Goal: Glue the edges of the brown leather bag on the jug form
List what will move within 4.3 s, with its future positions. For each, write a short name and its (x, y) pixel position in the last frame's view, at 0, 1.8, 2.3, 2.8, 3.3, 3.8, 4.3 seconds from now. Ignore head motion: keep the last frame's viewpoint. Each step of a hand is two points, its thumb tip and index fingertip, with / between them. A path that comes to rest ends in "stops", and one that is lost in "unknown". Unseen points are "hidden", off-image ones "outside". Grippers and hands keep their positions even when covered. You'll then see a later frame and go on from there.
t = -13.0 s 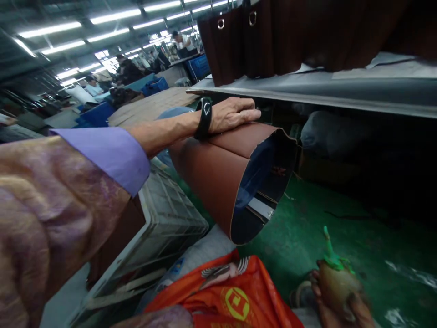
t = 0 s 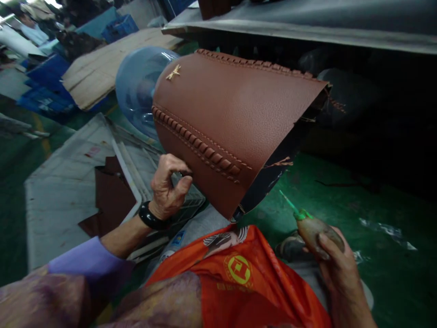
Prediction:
glue bottle with green nozzle: (315, 233) (301, 223) (289, 242) (282, 242) (283, 245) (280, 246) (277, 251)
right hand: (317, 236)/(319, 229) (299, 224)/(304, 218) (289, 243)/(290, 235) (281, 244)/(282, 235) (280, 249)/(281, 239) (277, 247)/(279, 240) (273, 253)/(275, 243)

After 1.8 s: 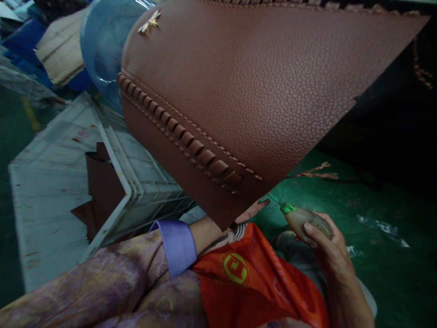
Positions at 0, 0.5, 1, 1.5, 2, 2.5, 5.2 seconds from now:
glue bottle with green nozzle: (305, 223) (291, 245) (283, 243) (284, 247) (281, 247) (277, 251) (282, 255)
right hand: (304, 225)/(307, 217) (292, 247)/(292, 235) (282, 247)/(283, 235) (282, 252)/(281, 239) (278, 250)/(279, 240) (273, 255)/(275, 243) (278, 257)/(283, 247)

